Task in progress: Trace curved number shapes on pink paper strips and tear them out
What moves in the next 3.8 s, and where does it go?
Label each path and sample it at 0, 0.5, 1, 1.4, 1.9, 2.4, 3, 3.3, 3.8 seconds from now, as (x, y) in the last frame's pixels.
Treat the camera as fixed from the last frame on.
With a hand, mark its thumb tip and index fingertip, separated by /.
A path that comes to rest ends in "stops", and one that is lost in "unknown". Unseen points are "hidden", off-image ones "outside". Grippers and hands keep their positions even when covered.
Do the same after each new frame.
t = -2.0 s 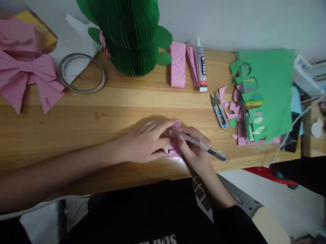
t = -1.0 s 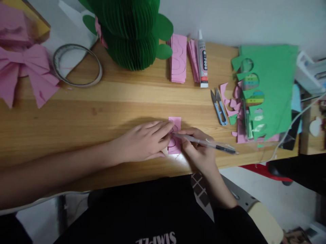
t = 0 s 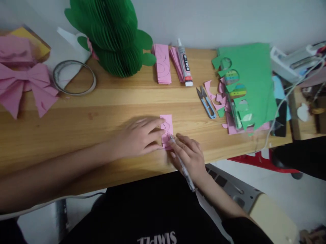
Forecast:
clear pen: (182, 163) (179, 165) (181, 164) (183, 163) (200, 149) (191, 143) (190, 143) (191, 143) (199, 144)
left hand: (162, 145)/(163, 134) (154, 153)/(159, 139) (151, 162)/(162, 145) stops
right hand: (172, 150)/(168, 142) (170, 151)/(165, 141) (171, 151)/(165, 141) (173, 148)/(166, 141) (180, 139)/(173, 134) (171, 138)/(167, 135) (170, 138)/(167, 136) (172, 138)/(167, 135) (177, 138)/(173, 137)

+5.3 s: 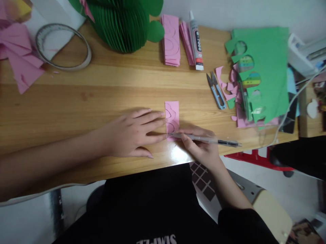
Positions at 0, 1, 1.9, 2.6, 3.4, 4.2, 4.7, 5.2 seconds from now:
clear pen: (205, 140) (198, 159) (201, 156) (215, 144) (212, 137) (214, 136) (215, 143) (215, 147)
left hand: (154, 156)/(165, 138) (157, 158)/(164, 137) (169, 160)/(172, 137) (171, 162)/(172, 136) (172, 159)/(174, 136) (173, 157)/(173, 136) (170, 158)/(172, 137) (170, 158)/(172, 137)
right hand: (180, 136)/(173, 136) (181, 145)/(177, 130) (185, 138)/(180, 126) (192, 131)/(187, 128) (188, 126)/(181, 124) (188, 126)/(182, 124) (189, 132)/(185, 130) (190, 134)/(185, 132)

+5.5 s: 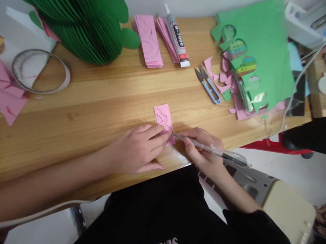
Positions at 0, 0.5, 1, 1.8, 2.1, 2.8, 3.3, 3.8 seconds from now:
left hand: (167, 165)/(168, 141) (166, 164)/(167, 141) (163, 164)/(168, 142) (163, 161)/(169, 141) stops
right hand: (184, 138)/(179, 137) (184, 138)/(179, 136) (184, 139)/(179, 138) (184, 139)/(179, 138) (184, 139)/(179, 138) (183, 142)/(178, 142) (185, 139)/(180, 137) (181, 143)/(176, 143)

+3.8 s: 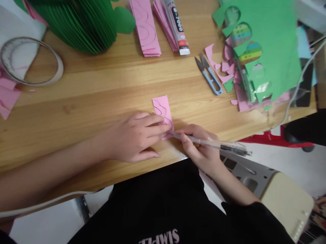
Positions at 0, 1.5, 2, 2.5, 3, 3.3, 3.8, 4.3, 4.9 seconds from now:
clear pen: (211, 144) (203, 147) (201, 147) (221, 156) (189, 167) (188, 169) (195, 189) (250, 85) (160, 72)
pink paper strip: (164, 117) (164, 117) (163, 116) (164, 119) (167, 124) (169, 134) (168, 171) hidden (140, 11)
pink paper number 3 cutout: (162, 116) (162, 116) (162, 115) (162, 117) (138, 114) (128, 129) stops
left hand: (162, 152)/(165, 136) (161, 149)/(166, 135) (161, 149)/(165, 136) (159, 148)/(170, 136) (145, 152)/(152, 136) (126, 150)/(133, 142) (110, 164)/(116, 160) (99, 153)/(115, 147) (84, 121)/(101, 121)
right hand: (180, 136)/(176, 136) (172, 141)/(166, 139) (172, 142)/(165, 139) (190, 142)/(182, 133) (176, 151)/(170, 141) (177, 156)/(172, 146) (186, 171)/(179, 174) (276, 37)/(278, 15) (158, 50)/(146, 51)

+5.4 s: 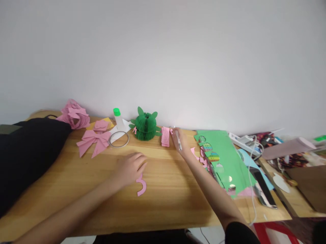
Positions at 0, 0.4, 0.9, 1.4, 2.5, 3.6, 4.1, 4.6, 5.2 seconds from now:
clear pen: (169, 141) (170, 133) (169, 133) (192, 159) (183, 221) (195, 225) (186, 186) (183, 176) (183, 176)
left hand: (144, 162)/(146, 163) (164, 150)/(161, 144) (164, 149)/(161, 143) (147, 158)/(143, 156) (140, 157)/(140, 154) (141, 160)/(143, 157) (138, 158)/(141, 158) (137, 156)/(140, 156) (136, 155)/(139, 155)

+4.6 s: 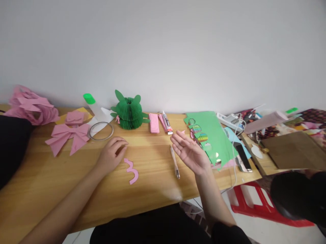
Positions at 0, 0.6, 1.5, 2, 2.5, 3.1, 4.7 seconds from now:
pink paper number 3 cutout: (131, 170) (131, 170) (131, 170) (131, 170) (124, 179) (123, 178) (153, 158)
left hand: (124, 146)/(128, 146) (123, 146)/(126, 145) (120, 144)/(123, 144) (120, 166)/(130, 164) (123, 167)/(125, 171) (113, 171)/(121, 172) unknown
right hand: (183, 139)/(172, 132) (135, 169)/(137, 168) (131, 167)/(134, 168) (144, 169)/(143, 167) (151, 172)/(148, 170) (150, 181)/(145, 178) unknown

